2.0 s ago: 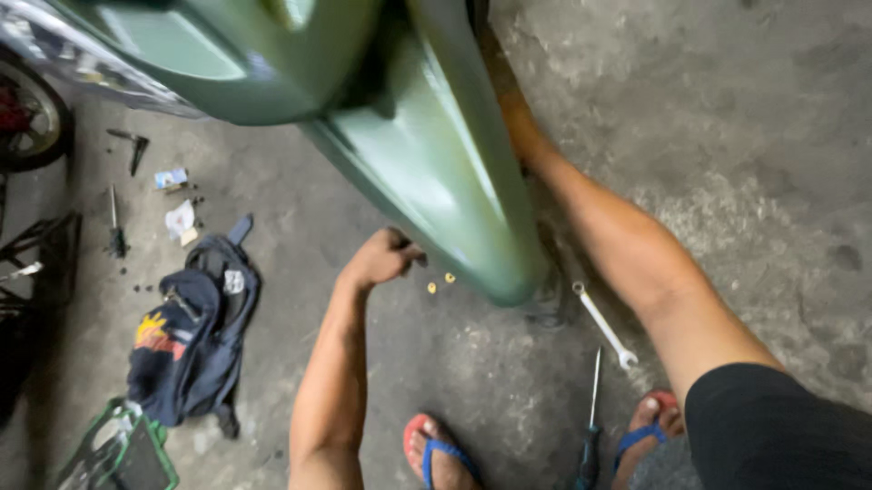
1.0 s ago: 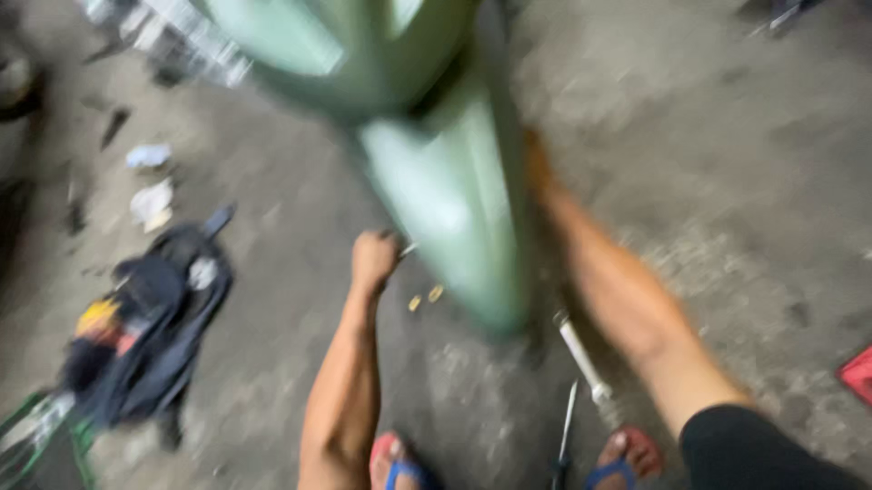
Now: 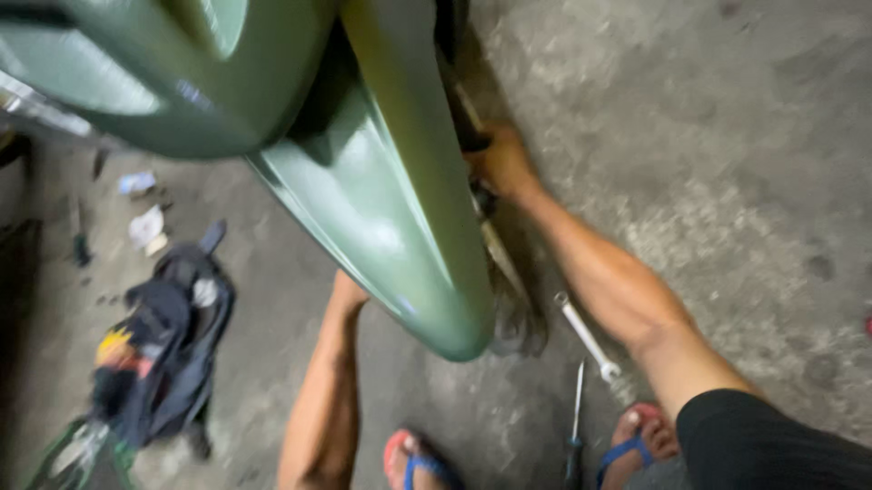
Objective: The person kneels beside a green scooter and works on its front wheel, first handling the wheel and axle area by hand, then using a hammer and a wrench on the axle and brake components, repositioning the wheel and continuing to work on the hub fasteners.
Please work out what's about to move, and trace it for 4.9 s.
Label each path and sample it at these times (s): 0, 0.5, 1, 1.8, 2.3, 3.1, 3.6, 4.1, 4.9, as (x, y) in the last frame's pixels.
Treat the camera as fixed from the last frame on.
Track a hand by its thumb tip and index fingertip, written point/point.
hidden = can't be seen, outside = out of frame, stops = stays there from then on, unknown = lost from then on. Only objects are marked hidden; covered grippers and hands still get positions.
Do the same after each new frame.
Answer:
front wheel with black tire: (507, 272) (519, 294) (504, 268) (451, 239) (493, 262) (476, 243) (463, 232) (469, 226) (457, 210)
green scooter: (354, 150) (375, 158) (368, 143) (304, 192) (320, 167) (320, 167) (320, 167) (320, 167) (244, 160)
left hand: (386, 242)/(390, 221) (305, 232)/(346, 205) (398, 229)/(396, 215) (399, 239)/(402, 224) (416, 235)/(419, 218) (415, 227)/(419, 212) (400, 223)/(407, 209) (402, 197)/(410, 184) (387, 264)/(387, 253)
right hand: (462, 161)/(470, 155) (461, 156)/(468, 148) (492, 110)/(474, 126) (468, 142)/(451, 150) (515, 130)/(475, 150) (469, 146)/(456, 153) (471, 162)/(457, 167) (491, 154)/(480, 159) (544, 154)/(517, 170)

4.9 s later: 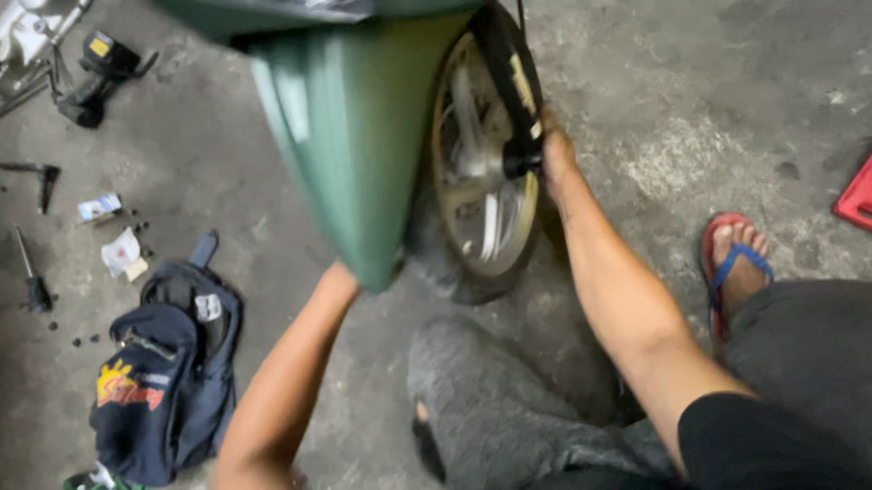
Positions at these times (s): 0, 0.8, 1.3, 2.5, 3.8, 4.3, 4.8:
front wheel with black tire: (477, 163) (407, 185) (408, 199) (423, 210) (427, 190) (432, 172) (421, 190)
green scooter: (347, 82) (300, 113) stops
left hand: (425, 220)/(418, 214) (447, 231)/(471, 208) (473, 222)/(490, 207) (541, 215)/(496, 227) (527, 168)/(483, 183) (518, 162)/(480, 169) (397, 408)/(402, 402)
right hand: (547, 101)/(522, 122) (488, 114)/(459, 134) (482, 181)/(467, 187) (511, 210)/(492, 204) (504, 126)/(495, 135) (510, 144)/(488, 154) (461, 150)/(460, 163)

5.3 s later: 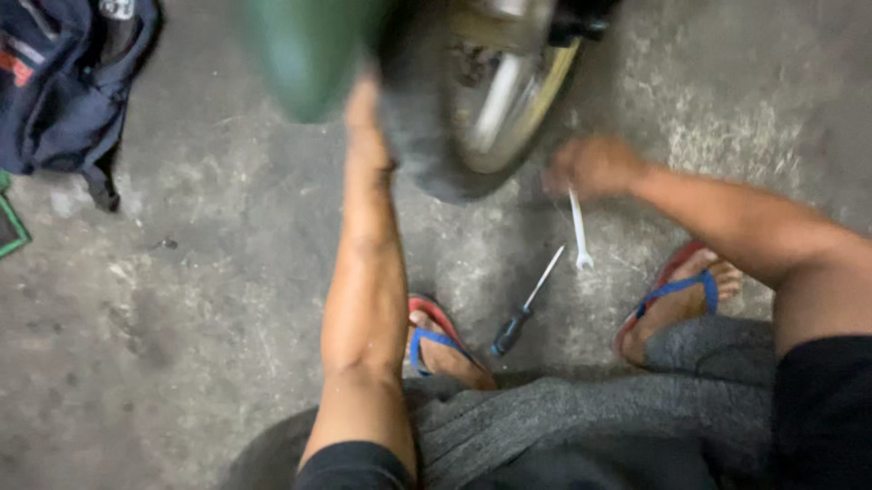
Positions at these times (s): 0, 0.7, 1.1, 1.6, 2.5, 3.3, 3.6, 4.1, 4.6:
front wheel with black tire: (484, 75) outside outside outside (566, 3) (585, 150) (578, 145) (595, 77) (613, 11)
long steel axle bolt: hidden hidden (481, 23) (477, 25) outside hidden hidden hidden (490, 26)
green scooter: (307, 41) outside outside outside outside outside outside outside outside
left hand: (363, 77)/(373, 50) outside (460, 33)/(453, 37) (469, 31)/(453, 49) outside (408, 59)/(414, 46) (412, 68)/(415, 54) (414, 62)/(409, 55) (481, 28)/(468, 33)
right hand: (550, 187)/(563, 173) (775, 135)/(762, 94) (655, 94)/outside (646, 128)/outside (571, 250)/(546, 234) outside outside outside (627, 40)/(614, 46)

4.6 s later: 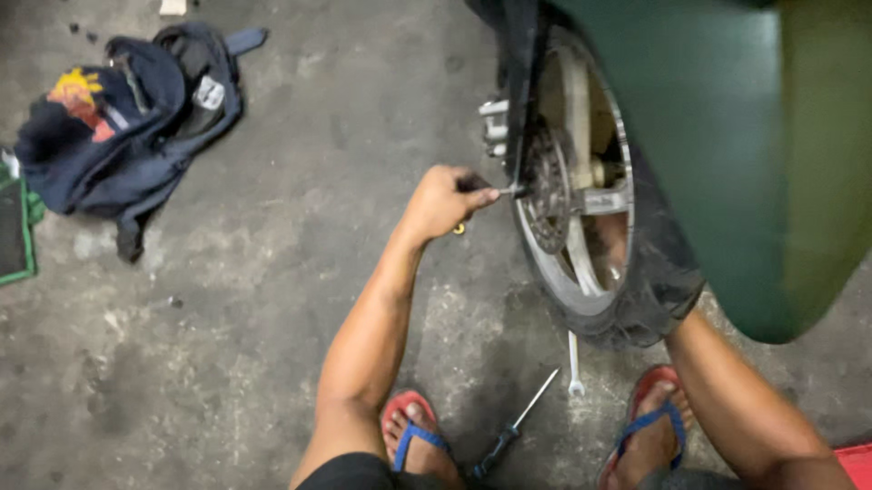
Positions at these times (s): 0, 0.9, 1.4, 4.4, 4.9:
front wheel with black tire: (599, 197) (592, 191) (589, 203) hidden (632, 258)
long steel axle bolt: (501, 192) (482, 188) (480, 186) hidden hidden
left hand: (494, 194)/(483, 193) (422, 119)/(419, 111) (398, 120)/(407, 108) unknown
right hand: (609, 218)/(599, 219) (568, 245)/(576, 255) (566, 243)/(560, 252) outside unknown

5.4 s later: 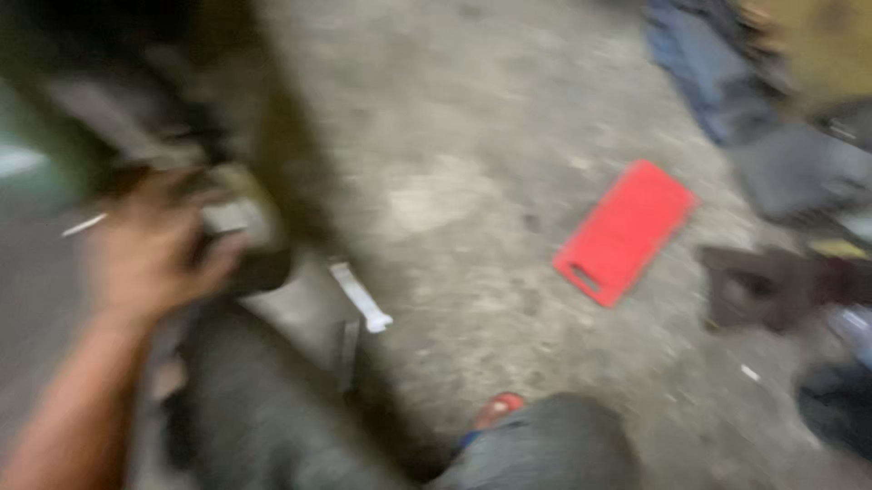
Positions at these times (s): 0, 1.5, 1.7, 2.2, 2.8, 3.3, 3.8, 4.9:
front wheel with black tire: (211, 218) (165, 183) (172, 179) (192, 188) (210, 246) (199, 216) (161, 197) (242, 248)
claw hammer with pale handle: hidden outside outside outside (28, 283) (11, 340) stops
green scooter: (61, 95) (61, 95) (61, 95) (61, 95) (1, 58) (26, 73) (38, 64) (108, 73)
left hand: (236, 238)/(211, 207) (78, 217)/(115, 231) (74, 218)/(112, 229) (91, 221)/(119, 234) (107, 229)/(125, 249) (136, 289)/(135, 250) (115, 200)/(117, 192) (189, 198)/(141, 194)

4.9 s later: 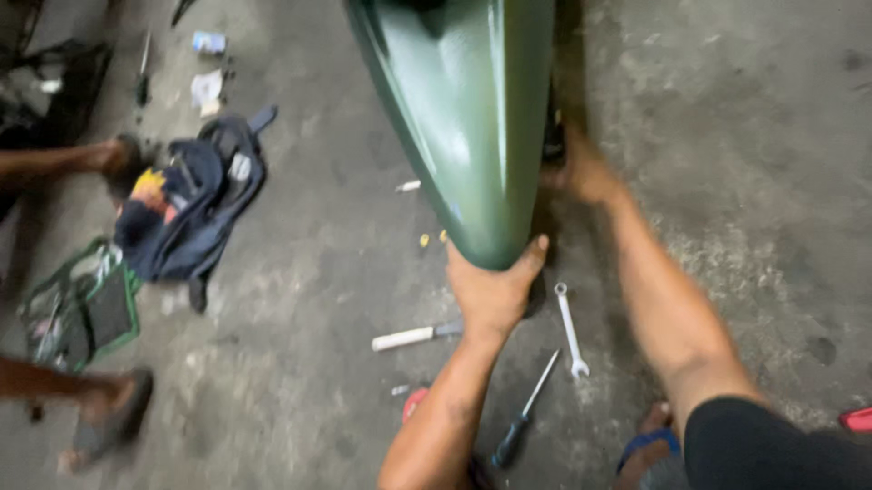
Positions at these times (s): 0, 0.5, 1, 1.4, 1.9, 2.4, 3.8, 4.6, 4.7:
front wheel with black tire: (525, 279) (492, 200) (508, 235) (498, 230) (502, 236) (492, 207) (486, 152) (488, 110) (492, 113)
green scooter: (463, 68) (406, 63) (439, 78) (421, 68) (419, 52) (396, 43) outside outside outside
left hand: (541, 239)/(492, 215) (518, 229)/(464, 197) (514, 257)/(486, 236) (511, 252)/(478, 225) (517, 243)/(480, 210) (490, 248)/(460, 221) (485, 170)/(445, 134) (493, 116)/(439, 87) (492, 126)/(446, 90)
right hand: (526, 165)/(545, 107) (511, 180)/(526, 125) (526, 189)/(520, 151) (520, 185)/(516, 147) (507, 162)/(520, 112) (517, 170)/(521, 121) (495, 62)/(507, 61) (512, 92)/(523, 9) (512, 86)/outside

